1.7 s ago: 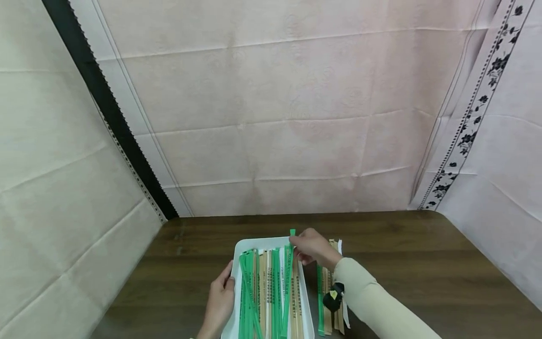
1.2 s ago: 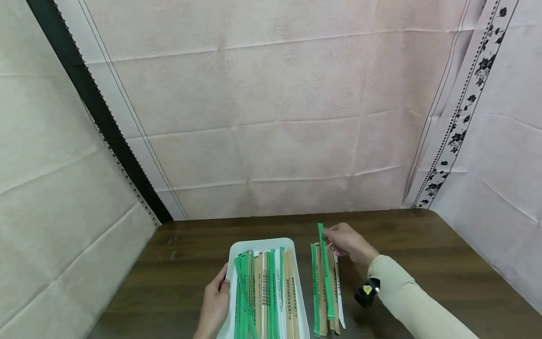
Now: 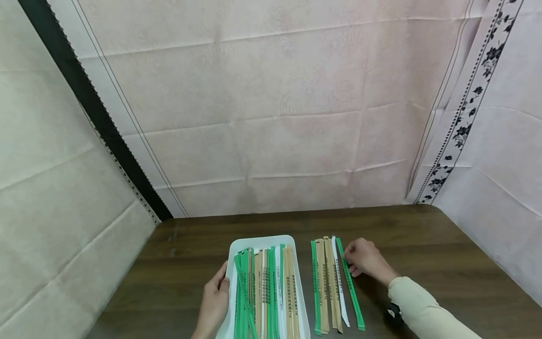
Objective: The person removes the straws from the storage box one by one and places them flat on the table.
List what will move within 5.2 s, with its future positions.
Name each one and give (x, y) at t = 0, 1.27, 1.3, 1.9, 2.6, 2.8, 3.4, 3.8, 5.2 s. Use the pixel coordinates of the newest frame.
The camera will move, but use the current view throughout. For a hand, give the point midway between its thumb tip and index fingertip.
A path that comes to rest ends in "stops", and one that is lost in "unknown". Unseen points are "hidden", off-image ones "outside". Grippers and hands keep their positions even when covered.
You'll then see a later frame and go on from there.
green wrapped straw: (351, 283) (333, 281) stops
green wrapped straw: (246, 299) (246, 299) (246, 299) (247, 308) (248, 306) (254, 289) (306, 271) (341, 271) (340, 264)
right hand: (343, 257) (276, 244) (272, 246) (238, 275) (240, 274) (249, 261) (303, 242) (336, 246) (306, 235)

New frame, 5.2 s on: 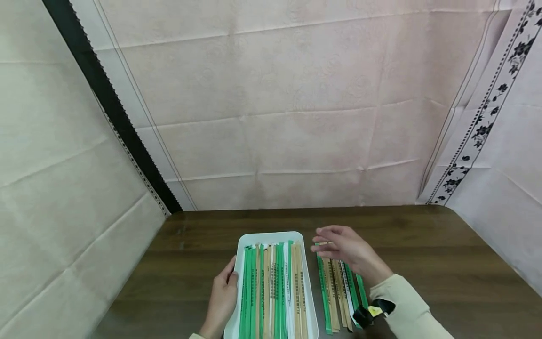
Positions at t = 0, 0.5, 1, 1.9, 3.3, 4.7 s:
green wrapped straw: (280, 290) (280, 290) (279, 294) (281, 282) (369, 282) (357, 262)
right hand: (315, 232) (274, 244) (273, 255) (277, 246) (355, 240) (269, 256)

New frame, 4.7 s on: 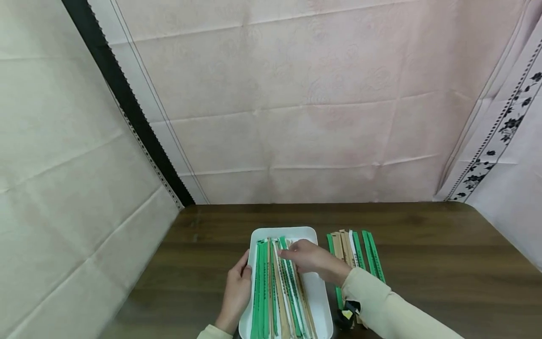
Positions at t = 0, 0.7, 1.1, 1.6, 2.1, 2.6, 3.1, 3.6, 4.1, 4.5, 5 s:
green wrapped straw: (289, 290) (289, 290) (289, 290) (289, 290) (277, 281) (275, 275) (337, 255) (393, 269) (400, 271) stops
brown paper-wrapped straw: hidden (296, 294) (293, 292) (284, 289) stops
right hand: (281, 252) (286, 273) (290, 283) (282, 273) (274, 260) (271, 255) (326, 236) (377, 249) (383, 249) (353, 235) (295, 251)

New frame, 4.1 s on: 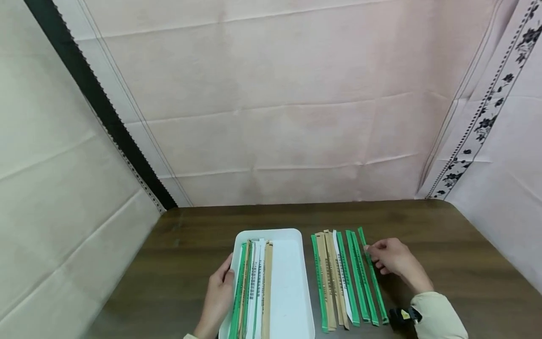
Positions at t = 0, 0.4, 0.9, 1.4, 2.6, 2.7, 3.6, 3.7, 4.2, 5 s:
brown paper-wrapped straw: (267, 290) (267, 290) (267, 290) (263, 294) (285, 273) (296, 268) (390, 278) (390, 279) (380, 268) (380, 268)
right hand: (365, 249) (334, 236) (277, 254) (263, 257) (284, 241) (294, 237) (376, 249) (378, 250) (375, 241) (272, 255)

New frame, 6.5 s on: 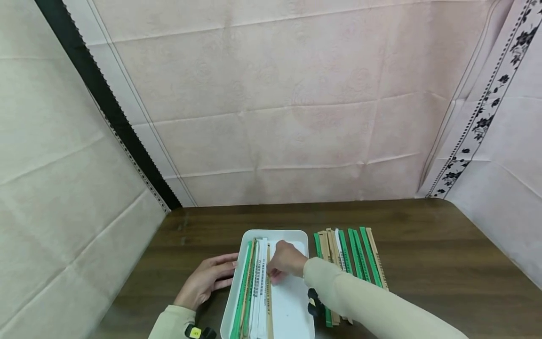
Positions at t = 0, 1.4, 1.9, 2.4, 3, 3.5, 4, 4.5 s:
brown paper-wrapped straw: (269, 292) (281, 263) (294, 269) (334, 261) (390, 271) (387, 266) stops
brown paper-wrapped straw: hidden (266, 272) (274, 280) (277, 285) (277, 285) (277, 285) (277, 285) (270, 289)
right hand: (267, 264) (277, 238) (290, 246) (325, 235) (382, 249) (333, 241) (280, 272) (273, 268)

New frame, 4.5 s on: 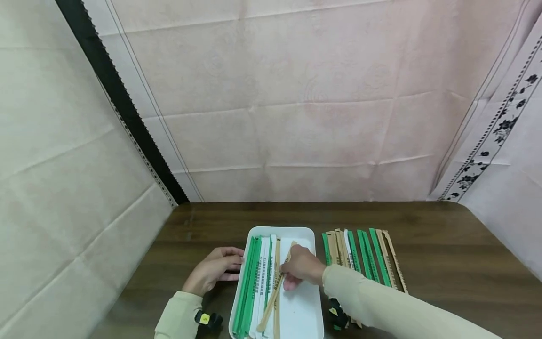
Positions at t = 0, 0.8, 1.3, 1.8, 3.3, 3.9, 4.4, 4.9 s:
brown paper-wrapped straw: (277, 289) (324, 264) (395, 265) (407, 273) stops
brown paper-wrapped straw: (277, 285) (277, 285) (277, 285) (277, 285) (273, 288) (264, 288) (275, 278) (334, 257)
right hand: (280, 268) (320, 246) (389, 250) (404, 256) (273, 262) (263, 261) (275, 252) (328, 232)

